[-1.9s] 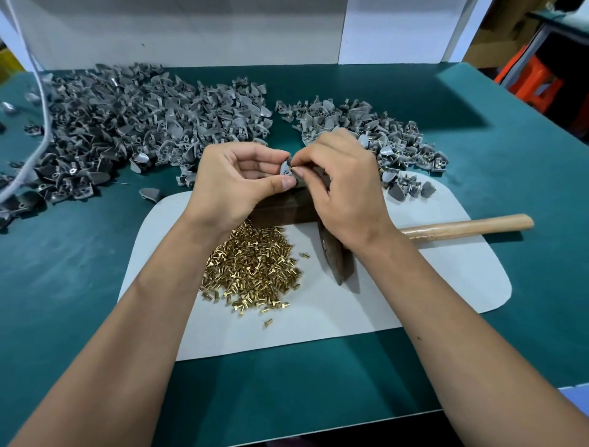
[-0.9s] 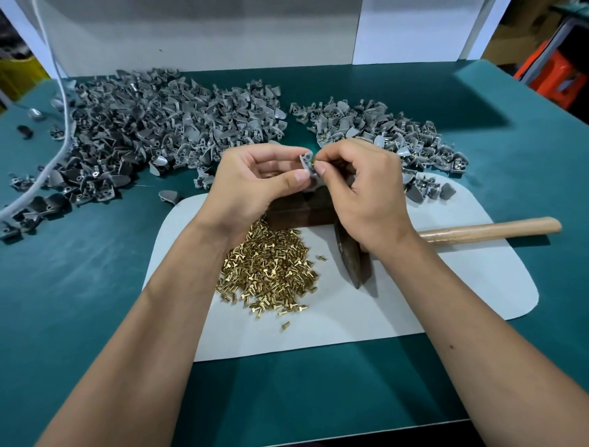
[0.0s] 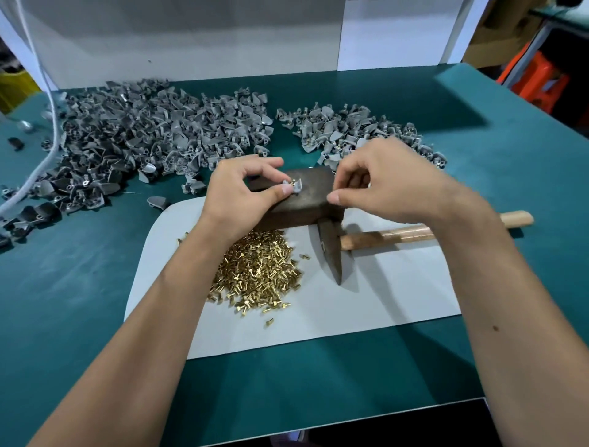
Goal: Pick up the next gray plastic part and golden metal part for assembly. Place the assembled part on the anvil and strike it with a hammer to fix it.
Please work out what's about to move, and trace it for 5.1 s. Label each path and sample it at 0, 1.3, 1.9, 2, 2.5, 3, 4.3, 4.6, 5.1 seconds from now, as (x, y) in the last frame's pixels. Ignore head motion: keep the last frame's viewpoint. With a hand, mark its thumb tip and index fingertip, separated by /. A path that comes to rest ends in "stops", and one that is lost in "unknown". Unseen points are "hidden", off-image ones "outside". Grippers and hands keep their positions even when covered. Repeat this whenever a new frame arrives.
hammer with wooden handle: (400, 236) (314, 141) (309, 151) (306, 137) (307, 152) (313, 117) (408, 228) stops
left hand: (288, 188)/(288, 180) (289, 195)/(286, 189) (287, 196)/(284, 189) (288, 196)/(284, 189) (288, 195)/(285, 188) (290, 195)/(286, 189) (283, 184)/(285, 189) (254, 158)/(256, 170) (186, 183)/(186, 178)
right hand: (327, 199)/(335, 199) (317, 144)/(338, 169) (310, 161)/(327, 180) (309, 142)/(327, 162) (306, 162)/(319, 180) (310, 128)/(329, 152) (290, 187)/(290, 174) (343, 154)/(352, 131) (229, 247)/(224, 234)

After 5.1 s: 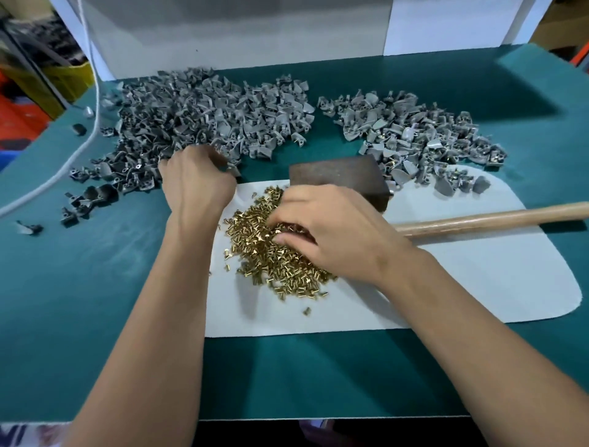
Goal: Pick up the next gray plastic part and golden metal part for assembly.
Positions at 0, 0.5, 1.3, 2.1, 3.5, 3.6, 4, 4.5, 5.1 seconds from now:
small gray plastic part: hidden hidden (216, 143) (323, 154) (348, 165) (348, 165) (342, 163) (346, 158) (337, 156)
left hand: (228, 169)/(228, 165) (226, 164)/(221, 169) (224, 133)/(211, 141) (338, 165)/(329, 140) (343, 175)/(348, 164) (341, 175)/(346, 163) (349, 180)/(345, 156) (343, 160)/(343, 146) (339, 175)/(336, 149)
right hand: (270, 234)/(265, 221) (200, 269)/(199, 256) (229, 231)/(230, 227) (355, 165)/(352, 153) (360, 169)/(370, 154) (361, 167)/(369, 153) (356, 165)/(366, 152) (359, 152)/(355, 151) (353, 157)/(353, 158)

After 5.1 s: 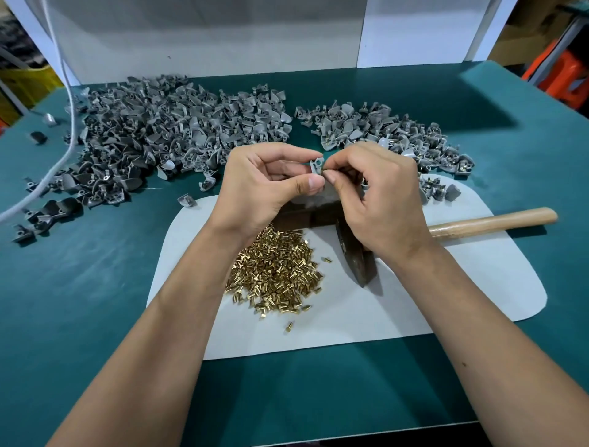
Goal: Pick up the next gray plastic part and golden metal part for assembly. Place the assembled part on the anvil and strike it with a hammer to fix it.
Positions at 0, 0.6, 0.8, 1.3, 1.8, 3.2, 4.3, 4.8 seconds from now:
hammer with wooden handle: (442, 231) (442, 231) (442, 231) (374, 241) (338, 141) (349, 104) (374, 220) (393, 249)
small gray plastic part: (317, 167) (320, 171) (318, 178) (319, 189) (319, 187) (319, 186) (315, 185) (320, 186)
small golden rivet: (321, 170) (325, 174) (323, 181) (317, 185) (317, 184) (317, 184) (313, 183) (318, 184)
left hand: (319, 186)/(315, 160) (326, 192)/(320, 161) (324, 193)/(316, 178) (313, 191)/(308, 181) (311, 194)/(310, 189) (314, 193)/(312, 185) (305, 190)/(312, 184) (308, 189)/(315, 185)
right hand: (332, 168)/(332, 169) (337, 172)/(333, 173) (335, 176)/(330, 175) (366, 259)/(367, 242) (343, 145)/(355, 170) (346, 121)/(351, 133) (367, 231)/(373, 227) (336, 197)/(338, 185)

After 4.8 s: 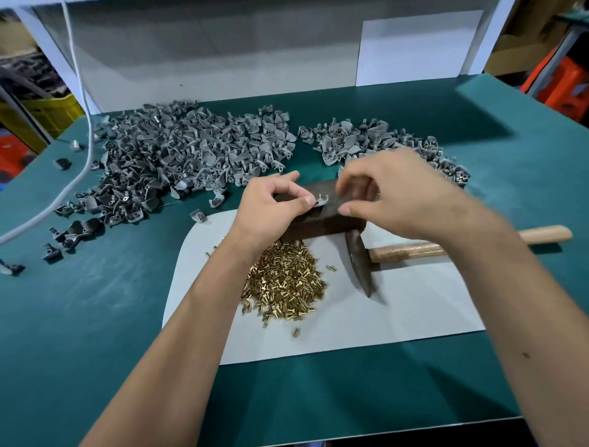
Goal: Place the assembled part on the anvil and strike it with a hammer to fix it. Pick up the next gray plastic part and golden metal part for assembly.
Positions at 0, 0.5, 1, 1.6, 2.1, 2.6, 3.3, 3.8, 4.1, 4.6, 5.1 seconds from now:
small gray plastic part: (321, 200) (385, 160) hidden hidden hidden hidden hidden hidden hidden hidden hidden
small gray plastic part: (198, 217) (201, 217) (203, 218) (243, 196) (286, 173) (318, 184) (319, 189) (315, 189) (312, 186) (317, 177) (312, 184)
small golden rivet: hidden hidden hidden hidden (316, 177) (324, 182) (325, 188) (322, 186) (320, 185) (325, 179) (318, 186)
left hand: (311, 204)/(316, 199) (220, 173)/(220, 186) (209, 214)/(197, 212) (195, 186)/(191, 183) (287, 178)/(288, 170) (315, 196)/(313, 179) (318, 199)/(318, 184) (318, 203)/(315, 184) (315, 203)/(311, 182) (312, 189)/(316, 175) (317, 206)/(312, 180)
right hand: (336, 210)/(337, 199) (371, 172)/(377, 147) (210, 274)/(205, 269) (222, 256)/(210, 260) (323, 175)/(314, 172) (330, 177)/(328, 164) (333, 188)/(335, 170) (326, 186)/(337, 175) (325, 186)/(326, 173) (334, 176)/(331, 174) (327, 183)/(324, 182)

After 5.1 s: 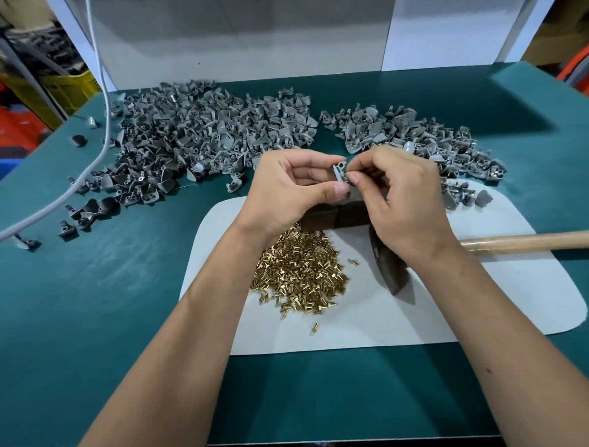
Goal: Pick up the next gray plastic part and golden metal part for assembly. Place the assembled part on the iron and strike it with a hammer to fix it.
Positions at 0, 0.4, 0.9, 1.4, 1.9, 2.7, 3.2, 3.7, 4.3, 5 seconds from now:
hammer with wooden handle: (474, 245) (474, 245) (474, 245) (474, 245) (396, 186) (359, 153) (383, 104) (368, 154) (359, 154) (393, 243)
small gray plastic part: (341, 171) (340, 179) (349, 179) (346, 189) (347, 190) (347, 191) (348, 190) (347, 191) (348, 191) (346, 187)
small golden rivet: (345, 174) (345, 182) (353, 181) (343, 186) stops
left hand: (342, 196)/(338, 167) (342, 202)/(334, 177) (349, 198)/(348, 171) (339, 194)/(339, 184) (338, 196)/(336, 190) (340, 195)/(339, 187) stops
right hand: (355, 171)/(352, 170) (356, 178)/(352, 178) (362, 178)/(358, 176) (394, 213)/(402, 216) (399, 192)/(402, 196) (367, 153)/(370, 171) (386, 114)/(387, 129) (373, 154)/(382, 170) (360, 160)/(373, 175) (379, 253)/(390, 242)

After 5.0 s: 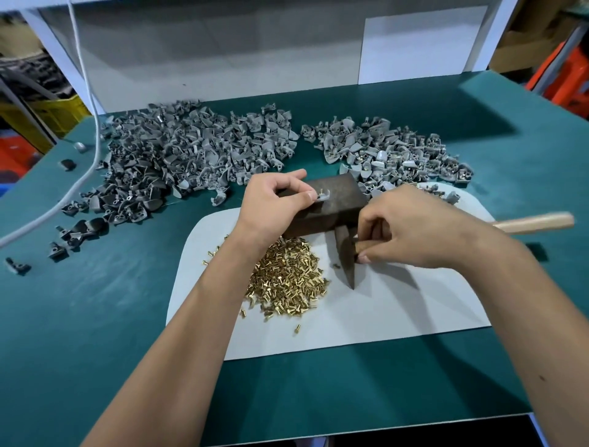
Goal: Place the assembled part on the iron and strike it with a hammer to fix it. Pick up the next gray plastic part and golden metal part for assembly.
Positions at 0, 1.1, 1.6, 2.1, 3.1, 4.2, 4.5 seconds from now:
hammer with wooden handle: (366, 246) (439, 240) stops
small gray plastic part: hidden hidden hidden (213, 182) (323, 186) (321, 180) (321, 177)
small golden rivet: hidden hidden hidden (232, 284) (326, 187) (327, 179) (327, 181)
left hand: (314, 200)/(319, 195) (220, 195)/(222, 186) (208, 202)/(210, 197) (218, 181)/(210, 184) (313, 192)/(323, 171) (326, 195)/(320, 167) (321, 186)/(319, 172)
right hand: (357, 256)/(366, 245) (306, 205)/(300, 189) (231, 320)/(237, 305) (238, 281)/(239, 279) (333, 188)/(350, 169) (333, 185)/(338, 168) (334, 177)/(330, 171)

